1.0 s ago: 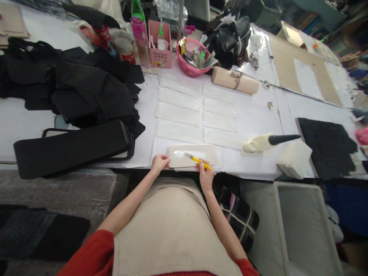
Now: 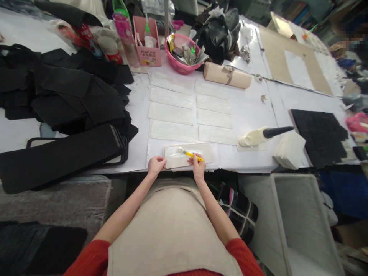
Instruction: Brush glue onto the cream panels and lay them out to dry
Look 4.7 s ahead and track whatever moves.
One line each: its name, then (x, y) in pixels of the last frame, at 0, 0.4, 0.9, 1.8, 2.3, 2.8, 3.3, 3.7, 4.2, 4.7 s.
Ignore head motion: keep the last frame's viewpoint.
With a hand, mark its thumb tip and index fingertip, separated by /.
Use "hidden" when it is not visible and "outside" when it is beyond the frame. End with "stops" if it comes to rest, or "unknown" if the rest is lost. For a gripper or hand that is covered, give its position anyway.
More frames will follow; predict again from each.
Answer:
yellow-handled glue brush: (191, 155) (218, 157) (182, 156) (191, 167) (183, 167) (204, 167) (216, 166) (224, 165) (214, 161) (185, 163)
right hand: (195, 154)/(193, 154) (221, 158)/(219, 157) (186, 155)/(184, 156) (194, 166)/(192, 167) (189, 167)/(186, 166) (206, 169)/(203, 166) (217, 169)/(214, 166) (225, 167)/(224, 164) (217, 163)/(215, 161) (190, 164)/(188, 162)

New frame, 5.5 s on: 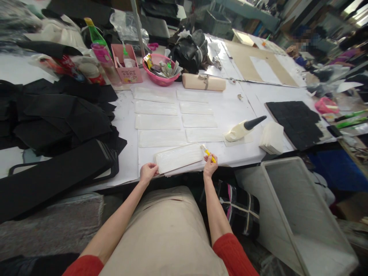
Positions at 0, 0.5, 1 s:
yellow-handled glue brush: (209, 153) (194, 157) (168, 168)
right hand: (210, 154)/(208, 153) (196, 160)/(195, 157) (171, 169)/(168, 169)

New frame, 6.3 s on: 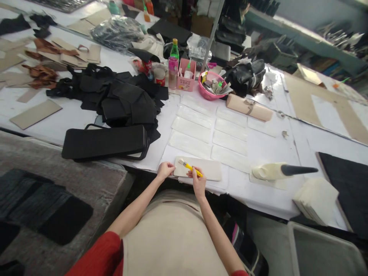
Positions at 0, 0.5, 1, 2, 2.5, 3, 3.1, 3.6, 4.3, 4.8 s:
yellow-handled glue brush: (191, 168) (217, 174) (275, 192) (269, 184) (268, 188) (200, 174) (195, 172) (209, 175) (207, 169) (205, 173)
right hand: (194, 169)/(192, 168) (225, 175)/(219, 174) (280, 195)/(274, 194) (268, 184)/(266, 180) (274, 191)/(269, 189) (204, 175)/(201, 173) (201, 173)/(197, 171) (213, 177)/(211, 176) (211, 170)/(210, 170) (208, 177)/(207, 174)

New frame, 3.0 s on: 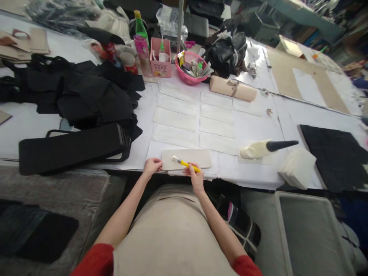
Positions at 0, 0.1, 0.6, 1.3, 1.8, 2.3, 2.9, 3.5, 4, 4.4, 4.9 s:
yellow-handled glue brush: (186, 164) (181, 163) (195, 164) (194, 158) (191, 163) (216, 161) (191, 165) (170, 175) (180, 170) (187, 172) (218, 173)
right hand: (190, 165)/(188, 163) (186, 164)/(184, 162) (199, 166)/(198, 164) (198, 159)/(197, 158) (195, 166)/(194, 163) (208, 162)/(209, 159) (191, 168)/(189, 165) (171, 180)/(167, 177) (184, 171)/(183, 170) (190, 173)/(189, 171) (217, 173)/(215, 171)

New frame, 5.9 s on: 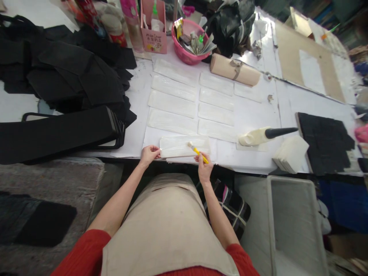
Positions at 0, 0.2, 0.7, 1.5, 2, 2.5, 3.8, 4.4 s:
yellow-handled glue brush: (198, 153) (210, 154) (217, 151) (191, 161) (194, 158) (174, 156) (212, 157) (226, 163)
right hand: (203, 156)/(202, 153) (211, 157)/(209, 156) (217, 154)/(215, 152) (195, 164)/(193, 162) (198, 162)/(197, 159) (178, 158)/(177, 156) (214, 161)/(214, 158) (228, 168)/(227, 164)

